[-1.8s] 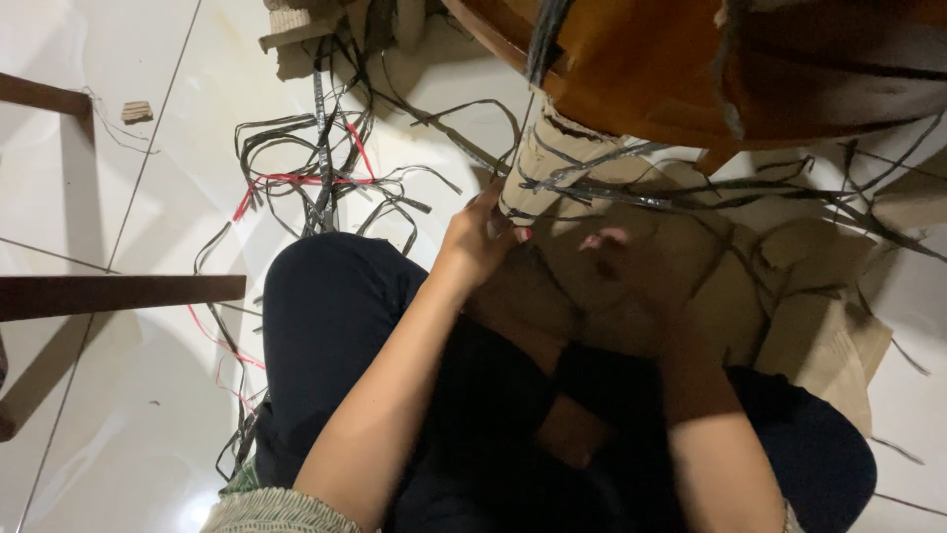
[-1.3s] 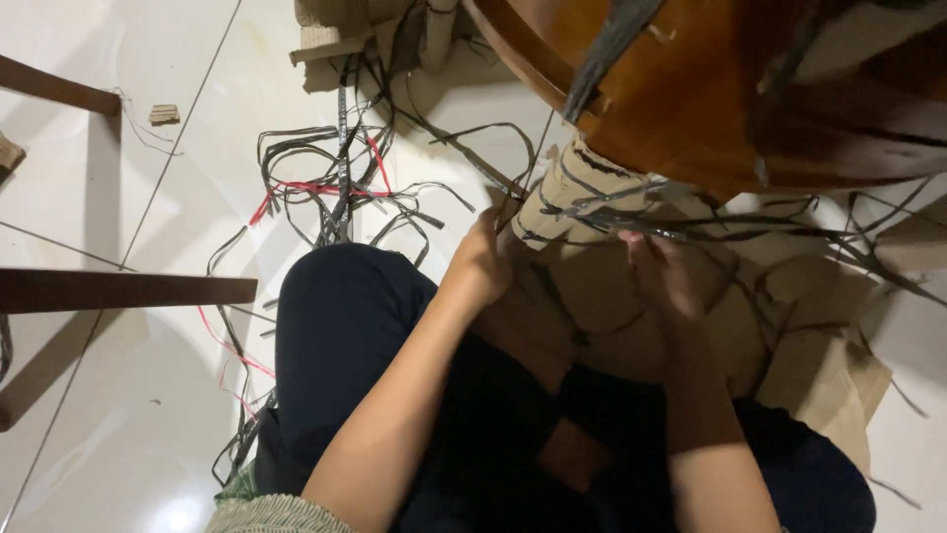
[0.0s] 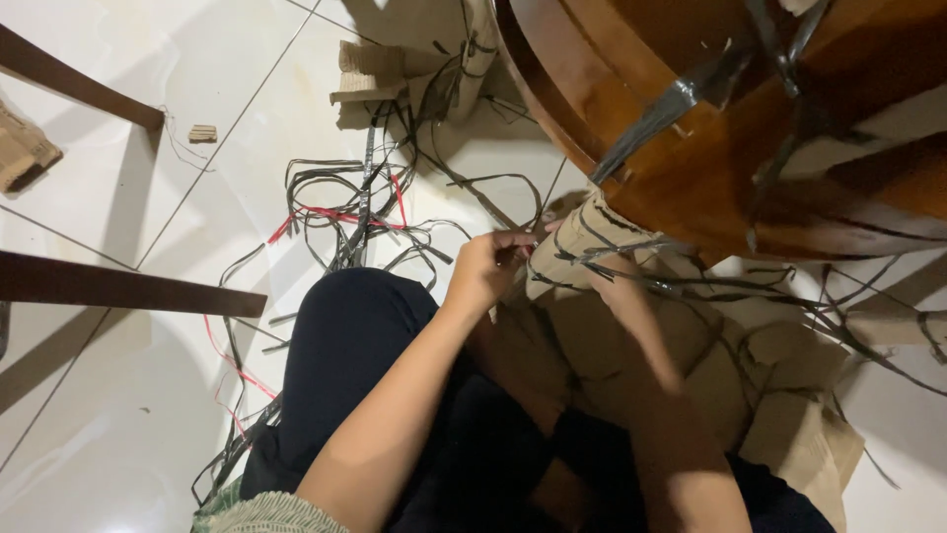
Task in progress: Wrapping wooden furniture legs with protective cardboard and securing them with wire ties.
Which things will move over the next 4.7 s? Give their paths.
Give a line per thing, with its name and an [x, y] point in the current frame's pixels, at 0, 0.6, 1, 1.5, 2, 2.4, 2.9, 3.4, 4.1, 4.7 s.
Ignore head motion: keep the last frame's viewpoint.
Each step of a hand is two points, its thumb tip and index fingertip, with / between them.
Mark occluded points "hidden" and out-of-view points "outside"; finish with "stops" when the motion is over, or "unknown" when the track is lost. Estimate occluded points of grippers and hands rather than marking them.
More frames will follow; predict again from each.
black plastic tie string: [539, 272] [539, 270] [540, 285] [546, 284] [566, 280] [555, 297] [542, 299] [551, 298] [546, 298] [531, 290]
left hand: [530, 252]/[539, 240] [521, 278]/[520, 271] [532, 288]/[527, 281] [546, 285]/[536, 283] [571, 297]/[546, 264] [531, 327]/[534, 320] [553, 330]/[551, 323] [560, 296]/[550, 285] [543, 308]/[546, 302] [527, 287]/[530, 290]
right hand: [561, 254]/[554, 228] [563, 286]/[555, 288] [533, 319]/[536, 310] [546, 302]/[546, 302] [586, 299]/[591, 299] [576, 312]/[580, 312] [551, 309]/[555, 305] [556, 321]/[559, 317] [556, 318]/[555, 311] [565, 321]/[563, 321]

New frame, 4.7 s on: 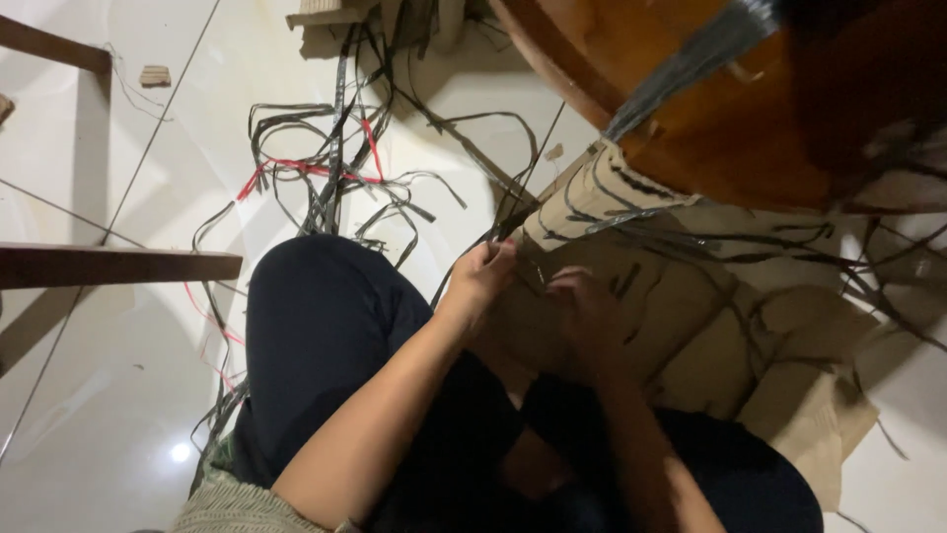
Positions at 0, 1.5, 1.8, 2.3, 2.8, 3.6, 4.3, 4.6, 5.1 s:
black plastic tie string: [518, 249] [554, 248] [562, 251] [549, 263] [548, 261] [543, 262] [552, 256] [548, 259] [547, 266]
left hand: [513, 247]/[517, 249] [560, 259]/[558, 252] [561, 256]/[557, 252] [548, 265]/[546, 257] [549, 271]/[543, 260] [551, 272]/[549, 269] [543, 268]/[550, 255] [541, 274]/[545, 260] [546, 276]/[552, 262]
right hand: [555, 283]/[554, 283] [570, 254]/[575, 264] [573, 264]/[574, 267] [561, 285]/[563, 284] [554, 278]/[559, 268] [553, 266]/[557, 260] [556, 264]/[568, 260] [549, 268]/[563, 260] [551, 270]/[557, 275]

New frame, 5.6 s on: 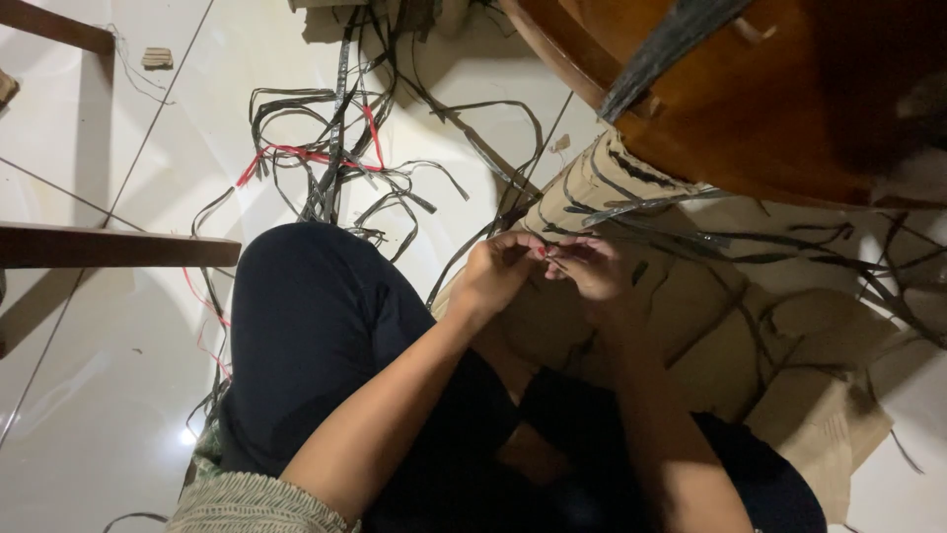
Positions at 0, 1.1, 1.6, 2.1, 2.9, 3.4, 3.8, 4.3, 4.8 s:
wooden chair partly wrapped in cardboard: [737, 92] [737, 92] [737, 92] [737, 92] outside outside outside outside outside
small metal thread snips: [562, 266] [587, 260] [605, 249] hidden hidden hidden hidden hidden hidden
black plastic tie string: [543, 246] [543, 240] [549, 233] [565, 211] hidden hidden hidden hidden hidden
left hand: [548, 259]/[551, 250] [541, 242]/[543, 241] [521, 237]/[531, 244] [513, 236]/[522, 226] [576, 213]/[558, 139] [440, 147]/[422, 103] [250, 29]/outside [198, 14]/outside [437, 142]/[226, 17]
right hand: [554, 253]/[562, 248] [557, 250]/[567, 245] [578, 233]/[589, 235] [638, 242]/[632, 238] [902, 122]/[946, 154] [766, 70]/[794, 122] [291, 149]/[388, 126] [199, 173]/[248, 135] [561, 171]/[582, 140]

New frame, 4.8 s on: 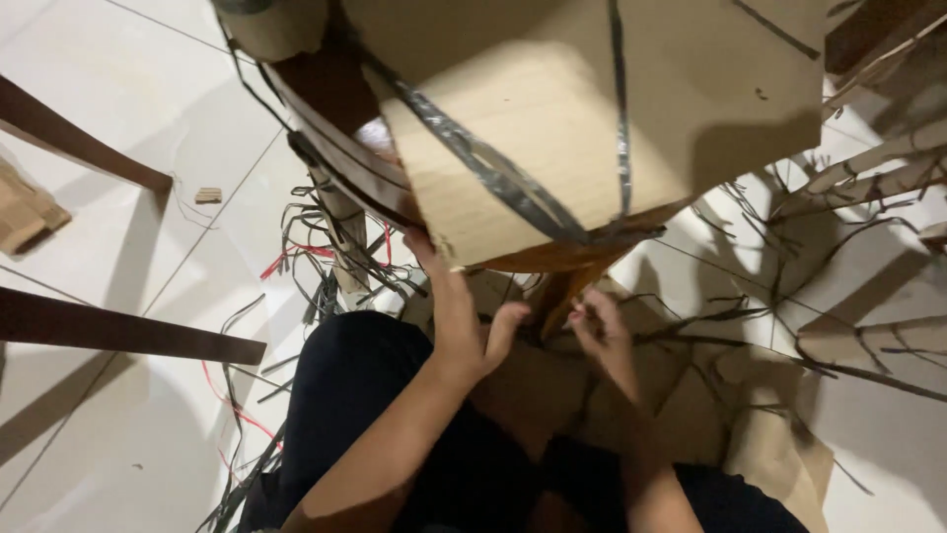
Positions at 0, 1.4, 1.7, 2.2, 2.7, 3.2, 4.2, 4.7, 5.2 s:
wooden chair partly wrapped in cardboard: [562, 118] [449, 171] stops
folded brown cardboard piece: [772, 429] [772, 429] [772, 429] [772, 429] [870, 521] [796, 454] [687, 368] [774, 411] [830, 373]
left hand: [521, 298]/[434, 242] [468, 359]/[456, 361] [511, 439]/[495, 413] [569, 500]/[570, 484] [641, 522]/[684, 499] [629, 514]/[647, 502] [651, 413]/[645, 410] [618, 400]/[609, 399] outside
right hand: [574, 313]/[586, 293] [600, 422]/[574, 404] [606, 472]/[598, 455] [646, 492]/[637, 454] [783, 490]/[814, 492] [754, 472]/[771, 469] [699, 408]/[699, 386] [791, 407]/[793, 394] [841, 404]/[851, 391]

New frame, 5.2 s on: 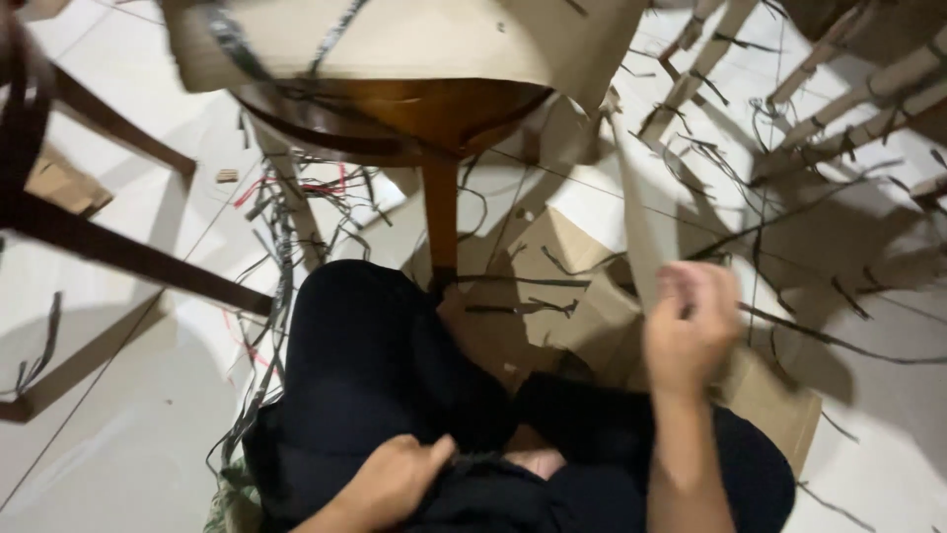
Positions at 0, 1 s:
folded brown cardboard piece: [651, 252] [445, 275]
left hand: [437, 466]/[443, 451] [447, 278]/[433, 286]
right hand: [672, 284]/[671, 267] [475, 329]/[488, 312]

